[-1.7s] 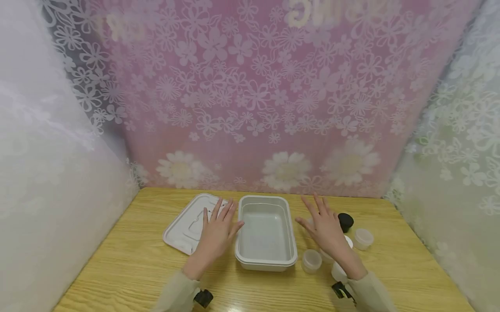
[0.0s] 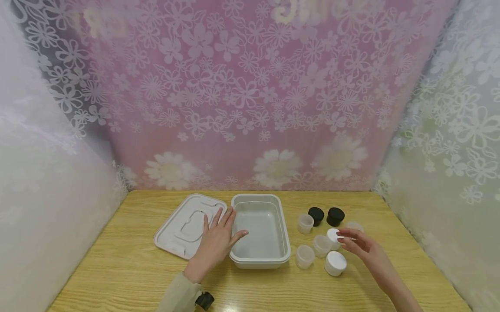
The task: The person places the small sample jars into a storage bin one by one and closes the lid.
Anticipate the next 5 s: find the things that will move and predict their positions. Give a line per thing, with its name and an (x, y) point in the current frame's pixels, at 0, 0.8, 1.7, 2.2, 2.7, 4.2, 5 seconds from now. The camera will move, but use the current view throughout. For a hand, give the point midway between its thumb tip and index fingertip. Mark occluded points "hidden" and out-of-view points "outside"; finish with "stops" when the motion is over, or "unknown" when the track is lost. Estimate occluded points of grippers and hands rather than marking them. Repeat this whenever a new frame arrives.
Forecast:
small white jar: (335, 263) (336, 263) (325, 229) (294, 220) (268, 222) (244, 249) (244, 252)
right hand: (347, 234) (338, 256) (328, 223) (297, 216) (271, 220) (246, 244) (257, 228)

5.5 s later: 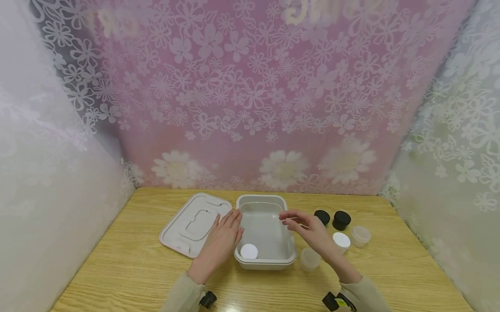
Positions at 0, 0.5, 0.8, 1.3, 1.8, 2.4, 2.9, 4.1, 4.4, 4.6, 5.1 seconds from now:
small translucent jar: (310, 259) (310, 259) (310, 259) (310, 259) (310, 260) (307, 263) (311, 244) (281, 220) (269, 223) (264, 226) (256, 234)
right hand: (288, 218) (311, 221) (316, 228) (311, 245) (309, 254) (309, 258) (313, 239) (283, 218) (272, 220) (266, 225) (259, 233)

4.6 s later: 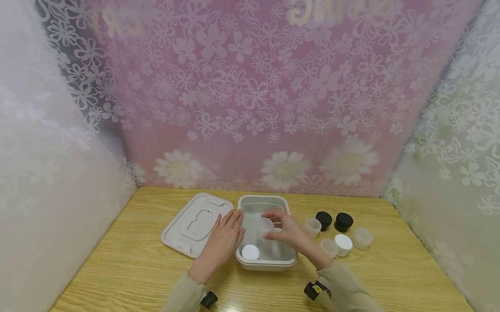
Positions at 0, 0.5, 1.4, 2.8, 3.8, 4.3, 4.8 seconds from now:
small translucent jar: (266, 227) (257, 235) (250, 238) stops
right hand: (268, 225) (261, 233) (257, 236) (298, 210) (365, 214) (366, 228) (368, 231)

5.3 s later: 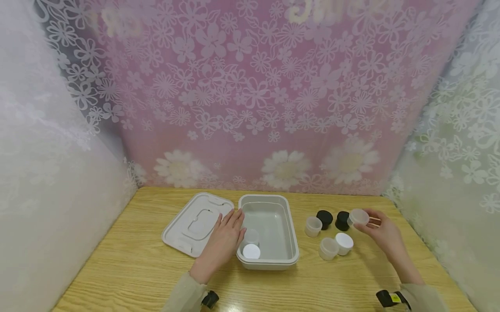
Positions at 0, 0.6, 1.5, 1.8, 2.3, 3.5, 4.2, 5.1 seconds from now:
small translucent jar: (358, 219) (329, 207) (280, 206) (270, 210) (261, 218) (250, 222) stops
right hand: (363, 217) (334, 205) (285, 205) (275, 209) (266, 218) (259, 219) (277, 203) (333, 214)

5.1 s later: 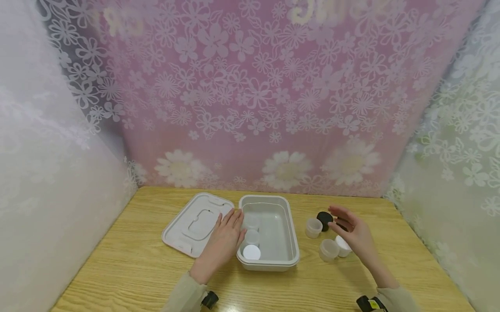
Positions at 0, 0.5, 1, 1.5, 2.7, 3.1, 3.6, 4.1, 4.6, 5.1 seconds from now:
small white jar: (343, 246) (343, 246) (344, 245) (346, 231) (290, 208) (275, 205) (264, 207) (262, 206) (263, 213) (261, 215)
right hand: (334, 215) (348, 230) (347, 241) (349, 228) (294, 204) (280, 202) (268, 206) (267, 207) (268, 213) (270, 212)

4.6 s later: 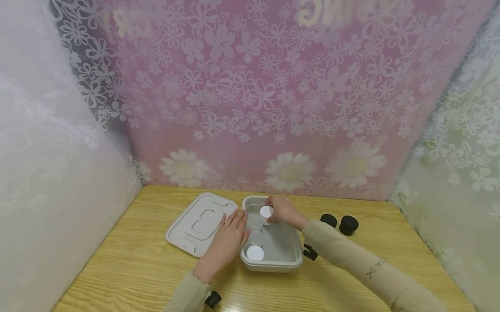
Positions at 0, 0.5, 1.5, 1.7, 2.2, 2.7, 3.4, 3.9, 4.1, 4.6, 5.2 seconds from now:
small white jar: (266, 214) (265, 215) (257, 212) stops
small translucent jar: (332, 252) (332, 252) (332, 252) (332, 252) (332, 252) (332, 252) (332, 252) (332, 252) (332, 252) (332, 253) (333, 237)
right hand: (271, 214) (273, 213) (268, 214) (266, 215) (273, 208) (285, 196) (332, 204) (336, 232) (335, 237) (333, 247) (335, 234)

